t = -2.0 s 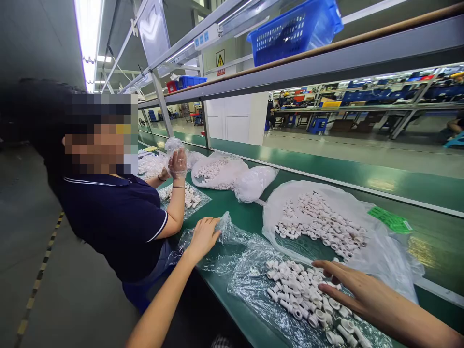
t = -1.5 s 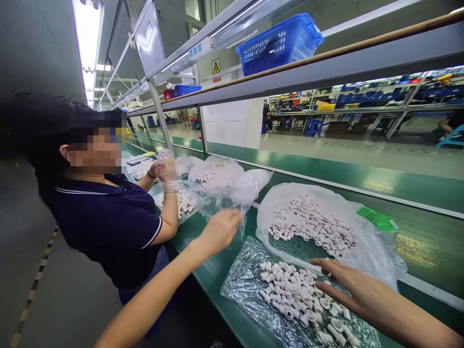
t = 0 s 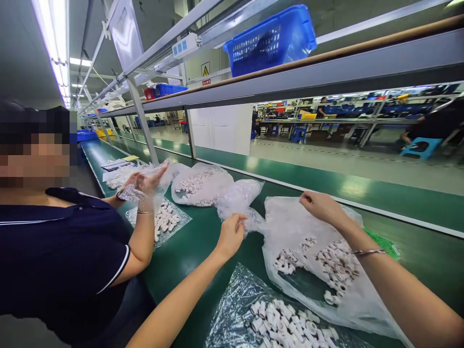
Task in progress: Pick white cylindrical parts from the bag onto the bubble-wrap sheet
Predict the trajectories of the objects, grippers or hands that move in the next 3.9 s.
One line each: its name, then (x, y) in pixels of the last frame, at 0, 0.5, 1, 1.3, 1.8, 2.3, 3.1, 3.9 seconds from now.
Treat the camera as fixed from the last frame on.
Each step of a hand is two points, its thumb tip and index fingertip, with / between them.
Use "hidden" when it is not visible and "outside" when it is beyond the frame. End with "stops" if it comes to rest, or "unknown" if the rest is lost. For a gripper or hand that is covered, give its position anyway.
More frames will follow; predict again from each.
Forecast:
large white bag of cylindrical parts: (319, 261) (330, 251) (325, 250) stops
white bundle of plastic bags: (239, 197) (239, 197) (239, 197) (239, 197) (239, 197) (236, 196) (232, 196) (229, 200)
long clear plastic bag: hidden hidden hidden hidden hidden hidden (184, 205) (192, 258)
right hand: (302, 200)/(300, 203) (328, 181)/(322, 183) unknown

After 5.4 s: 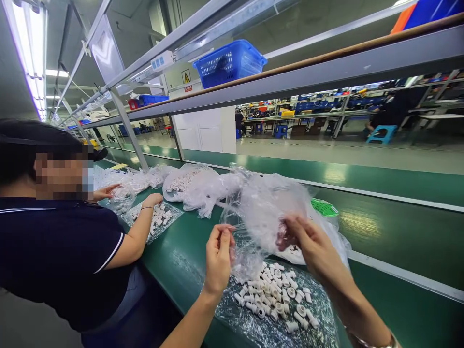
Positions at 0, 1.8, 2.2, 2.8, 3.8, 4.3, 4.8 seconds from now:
long clear plastic bag: (250, 227) (259, 284) (251, 292) (236, 267) (210, 251) (212, 253) (214, 256)
left hand: (230, 229)/(236, 232) (222, 255)/(209, 210) (218, 263)/(228, 237) (186, 236)/(186, 243) unknown
right hand: (283, 221)/(274, 226) (280, 270)/(269, 276) (292, 268)/(279, 250) (289, 237)/(277, 229) (296, 234)/(282, 230) (286, 236)/(277, 206) (299, 214)/(295, 212)

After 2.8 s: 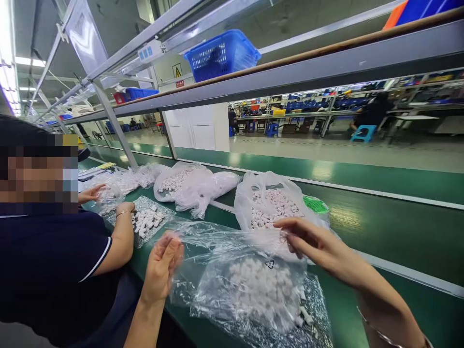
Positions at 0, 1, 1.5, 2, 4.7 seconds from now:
long clear plastic bag: (232, 271) (205, 255) (207, 257) (209, 260) (165, 304)
right hand: (286, 237)/(273, 228) (292, 233)/(278, 229) (283, 236)/(273, 205) (295, 214)/(291, 210) (347, 330)/(333, 333)

